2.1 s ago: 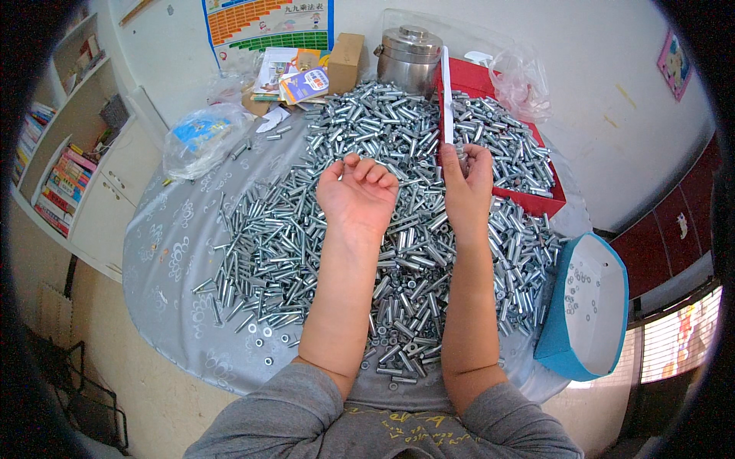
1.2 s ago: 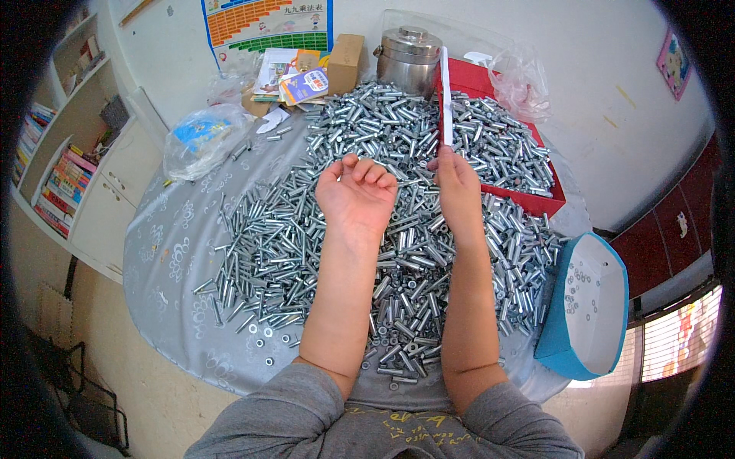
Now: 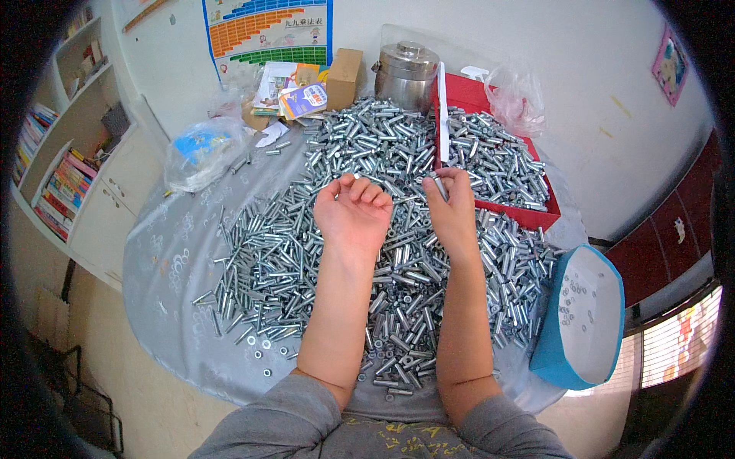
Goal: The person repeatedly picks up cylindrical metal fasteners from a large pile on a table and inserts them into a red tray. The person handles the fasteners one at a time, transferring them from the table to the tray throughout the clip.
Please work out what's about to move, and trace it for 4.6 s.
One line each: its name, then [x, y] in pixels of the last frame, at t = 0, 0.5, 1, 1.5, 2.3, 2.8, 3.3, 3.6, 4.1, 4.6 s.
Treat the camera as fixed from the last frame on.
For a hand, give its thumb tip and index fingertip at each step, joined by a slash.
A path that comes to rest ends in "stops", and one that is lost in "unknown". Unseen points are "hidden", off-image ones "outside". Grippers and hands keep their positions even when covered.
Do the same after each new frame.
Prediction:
silver sleeve anchor bolt: [441, 187] [434, 192] [440, 187] [434, 188] [421, 189] [413, 189] [421, 178] [438, 185] [433, 177] [431, 172]
right hand: [427, 178]/[436, 178] [420, 185]/[430, 181] [423, 180]/[430, 188] [418, 188]/[435, 178] [415, 189]/[426, 192] [413, 187]/[419, 192] [430, 176]/[429, 176] [443, 186]/[423, 173] [430, 190]/[413, 173] [440, 179]/[418, 171]

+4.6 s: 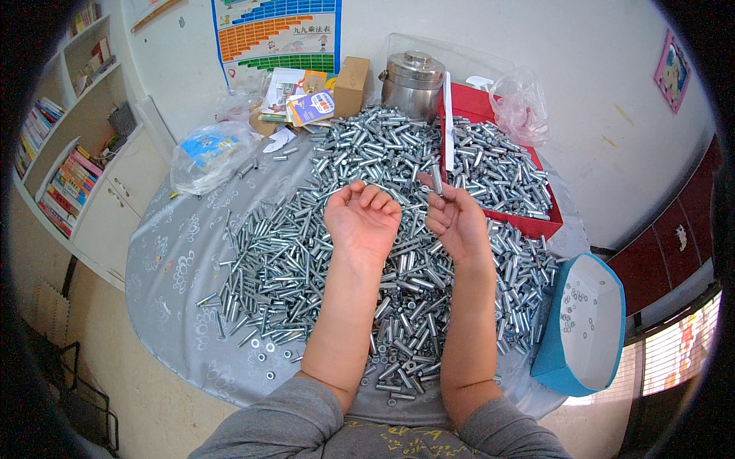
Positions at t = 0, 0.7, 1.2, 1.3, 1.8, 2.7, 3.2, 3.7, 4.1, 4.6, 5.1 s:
right hand: [445, 187]/[423, 178] [438, 192]/[418, 189] [440, 189]/[425, 198] [440, 189]/[425, 198] [438, 193]/[424, 202] [436, 195]/[437, 214] [439, 180]/[447, 213] [447, 175]/[451, 202] [486, 177]/[482, 199] [628, 257]/[603, 273] [483, 188]/[510, 185]

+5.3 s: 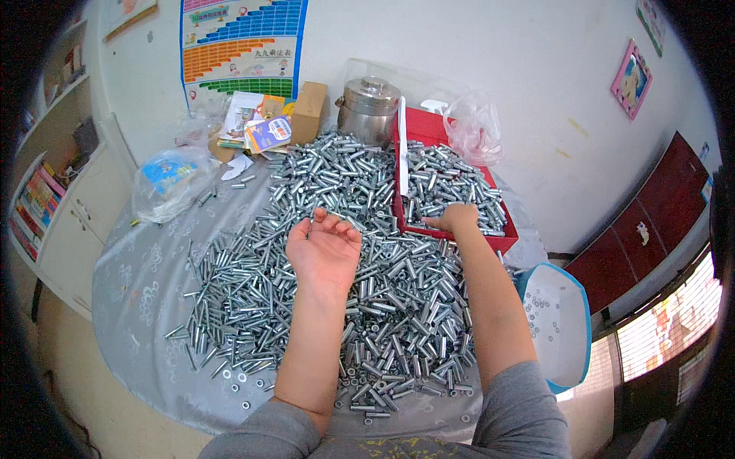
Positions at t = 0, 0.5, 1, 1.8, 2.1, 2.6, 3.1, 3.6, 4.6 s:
handful of silver anchor bolts: hidden hidden hidden hidden hidden hidden [469, 197] [442, 196] [344, 229]
left hand: [309, 216]/[321, 212] [310, 214]/[314, 218] [311, 215]/[312, 220] [312, 214]/[314, 222] [309, 215]/[311, 221] [310, 216]/[313, 220] [310, 215]/[313, 220] [322, 221]/[356, 199] [322, 227]/[347, 205]
right hand: [426, 224]/[453, 215] [423, 219]/[453, 208] [430, 216]/[451, 213] [432, 212]/[450, 211] [433, 211]/[449, 208] [439, 204]/[453, 208] [464, 179]/[464, 191] [451, 179]/[436, 187] [334, 241]/[337, 202]

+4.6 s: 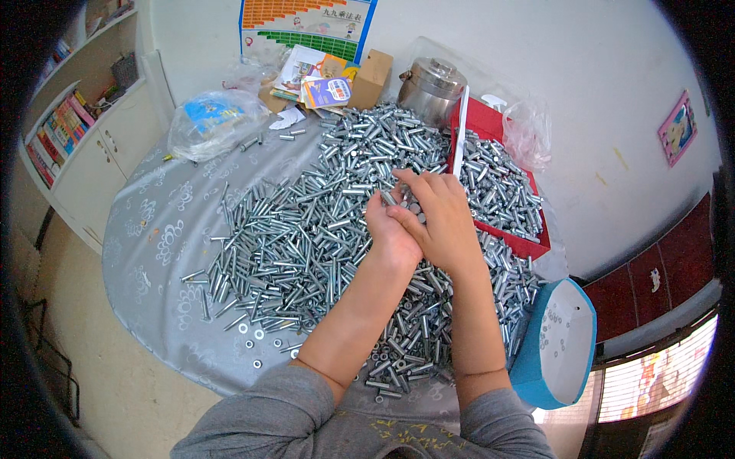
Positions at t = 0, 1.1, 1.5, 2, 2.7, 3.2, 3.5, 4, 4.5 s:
handful of silver anchor bolts: [403, 201] [385, 208] [386, 207] [373, 200] [383, 200] [386, 203] [385, 206] [387, 207] [396, 203]
silver sleeve anchor bolt: hidden [490, 222] [469, 251] [546, 207] [443, 372] [569, 276] [543, 267] [527, 241] [580, 286]
left hand: [377, 195]/[408, 177] [373, 190]/[381, 184] [371, 189]/[382, 184] [361, 182]/[373, 177] [370, 184]/[379, 175] [375, 184]/[385, 180] [375, 185]/[383, 179] [379, 184]/[387, 183] [380, 184]/[390, 178]
right hand: [396, 211]/[406, 172] [509, 201]/[489, 184] [479, 203]/[465, 204] [597, 161]/[591, 199] [440, 380]/[451, 367] [580, 259]/[605, 228] [552, 276]/[593, 236] [532, 251]/[566, 221] [577, 290]/[606, 281]

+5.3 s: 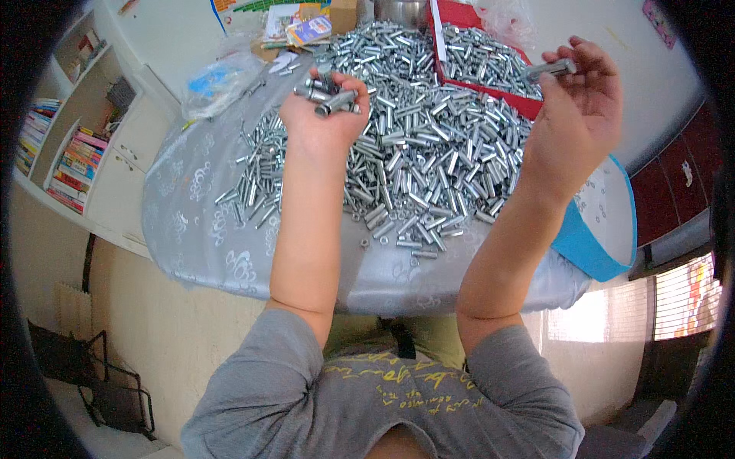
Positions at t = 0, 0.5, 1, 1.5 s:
handful of silver anchor bolts: [327, 94] [328, 86] [318, 77] [331, 73]
silver sleeve anchor bolt: [549, 70] [473, 58] [467, 67] [453, 57]
left hand: [306, 77]/[315, 72] [310, 74]/[312, 66] [299, 63]/[304, 60] [310, 64]/[316, 55]
right hand: [545, 72]/[573, 43] [483, 58]/[497, 55] [470, 66]/[460, 56] [455, 51]/[446, 57]

